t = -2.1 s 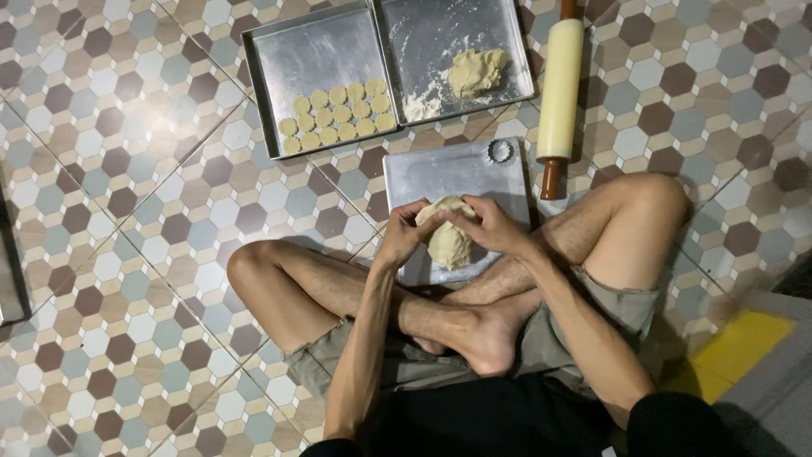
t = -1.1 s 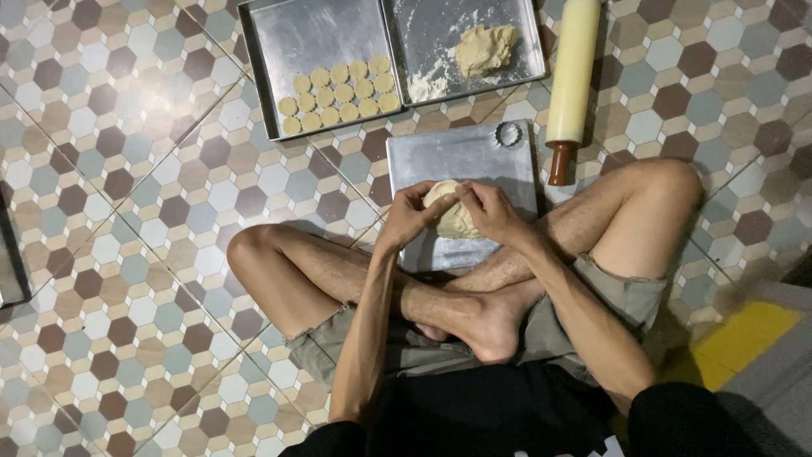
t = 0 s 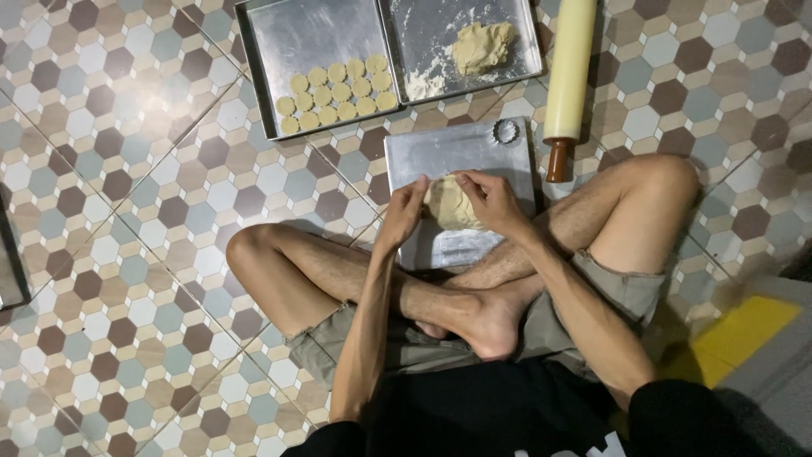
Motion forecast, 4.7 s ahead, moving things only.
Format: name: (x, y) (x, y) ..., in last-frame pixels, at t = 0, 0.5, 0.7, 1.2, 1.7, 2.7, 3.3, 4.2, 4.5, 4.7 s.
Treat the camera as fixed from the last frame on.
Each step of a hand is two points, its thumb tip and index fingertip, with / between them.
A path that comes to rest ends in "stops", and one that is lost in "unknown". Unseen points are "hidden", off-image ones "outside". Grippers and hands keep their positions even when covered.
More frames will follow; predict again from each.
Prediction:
flattened piece of pale dough: (453, 203) (447, 204) (448, 206) (448, 206) (444, 196) (458, 202) (454, 197) (452, 188) (459, 188) (467, 192)
left hand: (425, 180)/(436, 205) (451, 193)/(443, 200) (450, 196)/(442, 204) (458, 205)/(450, 189) (440, 182)/(435, 186) (455, 195)/(442, 218) (444, 187)/(446, 190) (423, 157)/(437, 199) (426, 156)/(439, 199) (448, 154)/(441, 190)
right hand: (459, 178)/(447, 179) (454, 187)/(462, 201) (456, 186)/(465, 200) (461, 186)/(454, 185) (459, 184)/(460, 190) (460, 172)/(463, 193) (471, 164)/(470, 194) (470, 150)/(473, 183) (471, 148)/(477, 182) (475, 137)/(473, 173)

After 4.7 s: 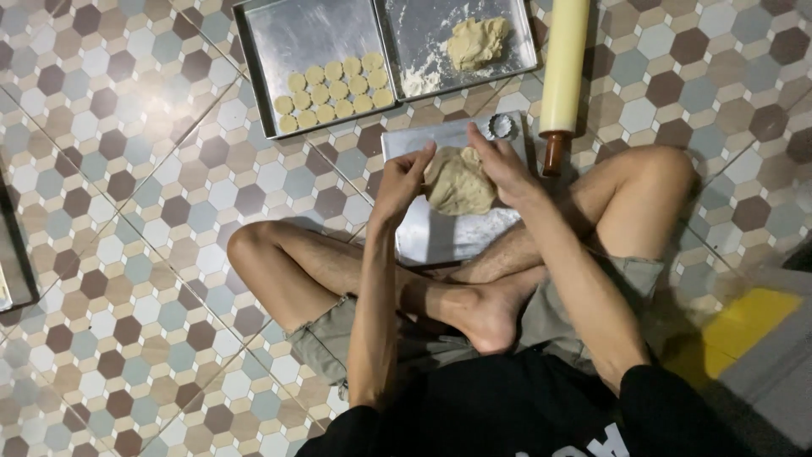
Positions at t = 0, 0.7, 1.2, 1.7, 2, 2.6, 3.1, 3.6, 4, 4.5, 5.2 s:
flattened piece of pale dough: (459, 182) (497, 144) (440, 194) (453, 196) (478, 173) (458, 192) (469, 229) (465, 240) (456, 201) stops
left hand: (439, 144)/(433, 180) (369, 168)/(413, 151) (397, 179)/(455, 151) (411, 184)/(459, 158) (551, 253)/(500, 178) (525, 235)/(498, 175) (458, 217)/(447, 178) (457, 227)/(451, 214) (441, 188)/(437, 180) (447, 193)/(444, 188) (446, 189)/(448, 184)
right hand: (466, 127)/(466, 163) (483, 176)/(482, 146) (531, 235)/(530, 129) (421, 241)/(408, 178) (550, 140)/(467, 119) (532, 148)/(441, 144) (494, 175)/(446, 202) (485, 175)/(458, 216) (454, 194)/(449, 185) (454, 193)/(457, 188) (452, 184)/(451, 175)

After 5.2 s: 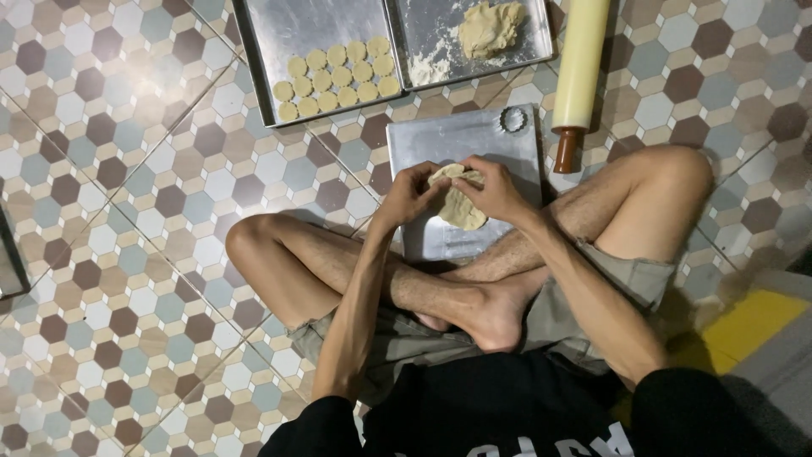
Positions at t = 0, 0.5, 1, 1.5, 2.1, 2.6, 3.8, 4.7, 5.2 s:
flattened piece of pale dough: (458, 198) (458, 202) (458, 206) (457, 206) (458, 198) (456, 191) (458, 179) stops
left hand: (447, 183)/(449, 177) (435, 177)/(447, 185) (448, 186)/(446, 195) (451, 174)/(442, 187) (452, 179)/(442, 195) (452, 187)/(445, 191) (453, 182)/(443, 191) (440, 166)/(445, 178) (441, 162)/(446, 166)
right hand: (453, 178)/(453, 168) (457, 175)/(455, 176) (462, 171)/(447, 179) (457, 171)/(449, 177) (457, 184)/(456, 169) (457, 181)/(457, 175) (454, 168)/(462, 179) (460, 156)/(455, 161) (464, 155)/(456, 157)

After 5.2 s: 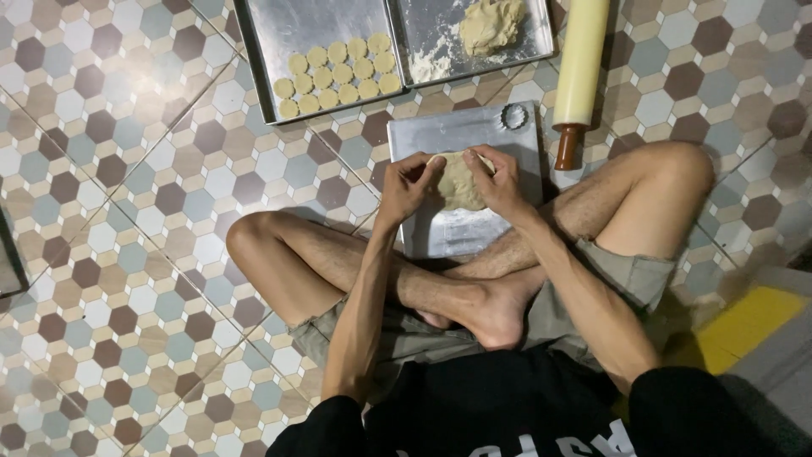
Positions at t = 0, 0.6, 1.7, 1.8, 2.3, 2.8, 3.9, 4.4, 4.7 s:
flattened piece of pale dough: (459, 180) (457, 182) (450, 178) (450, 179) (448, 186) (447, 183) (443, 181) (442, 182) (441, 190)
right hand: (466, 153)/(458, 156) (452, 161)/(447, 154) (459, 166)/(453, 164) (458, 166)/(452, 161) (457, 167)/(457, 168) (458, 166)/(452, 161) (458, 165)/(452, 172) (452, 171)/(450, 173) (451, 168)/(453, 175)

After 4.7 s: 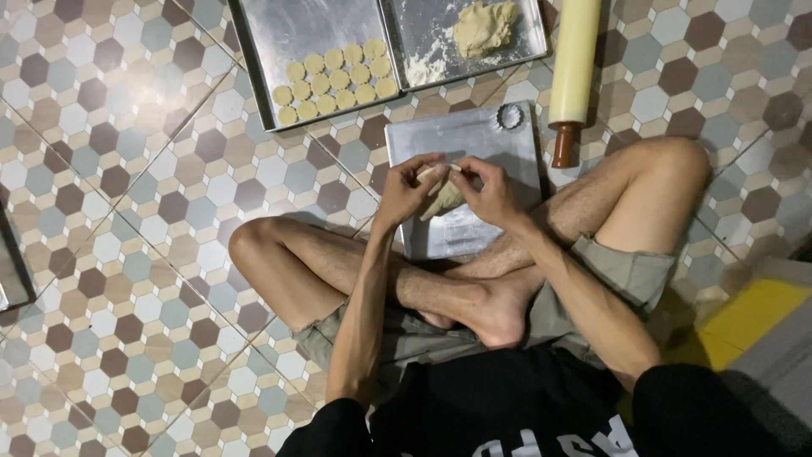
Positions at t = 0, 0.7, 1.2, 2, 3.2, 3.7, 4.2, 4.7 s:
flattened piece of pale dough: (441, 192) (453, 185) stops
left hand: (446, 172)/(446, 159) (446, 173)/(445, 170) (452, 177)/(443, 185) (454, 195)/(442, 200) (460, 194)/(443, 200) (464, 191)/(446, 196) (460, 184)/(445, 197) (452, 178)/(440, 198)
right hand: (450, 169)/(453, 177) (457, 171)/(456, 174) (460, 181)/(458, 150) (468, 189)/(462, 156) (464, 180)/(463, 169) (464, 183)/(457, 158) (466, 174)/(462, 175) (467, 159)/(450, 157)

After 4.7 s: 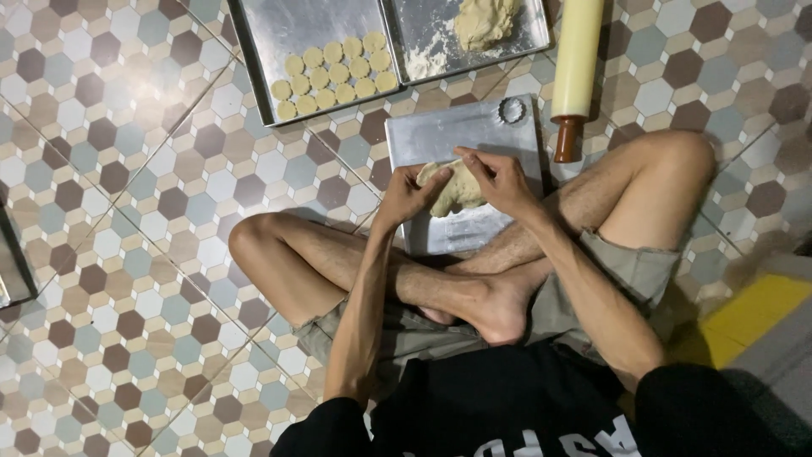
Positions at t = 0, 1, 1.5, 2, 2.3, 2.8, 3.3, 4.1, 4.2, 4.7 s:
left hand: (451, 175)/(439, 195) (451, 167)/(439, 182) (448, 161)/(448, 164) (446, 160)/(455, 168) (441, 159)/(451, 165) (435, 157)/(445, 185) (454, 181)/(450, 181) (450, 160)/(455, 180) (436, 166)/(449, 173) (431, 154)/(443, 160)
right hand: (467, 155)/(449, 153) (470, 150)/(471, 162) (467, 146)/(465, 149) (456, 156)/(456, 157) (459, 158)/(449, 155) (464, 152)/(458, 138) (465, 169)/(465, 167) (461, 153)/(455, 153) (464, 153)/(448, 148) (461, 151)/(452, 140)

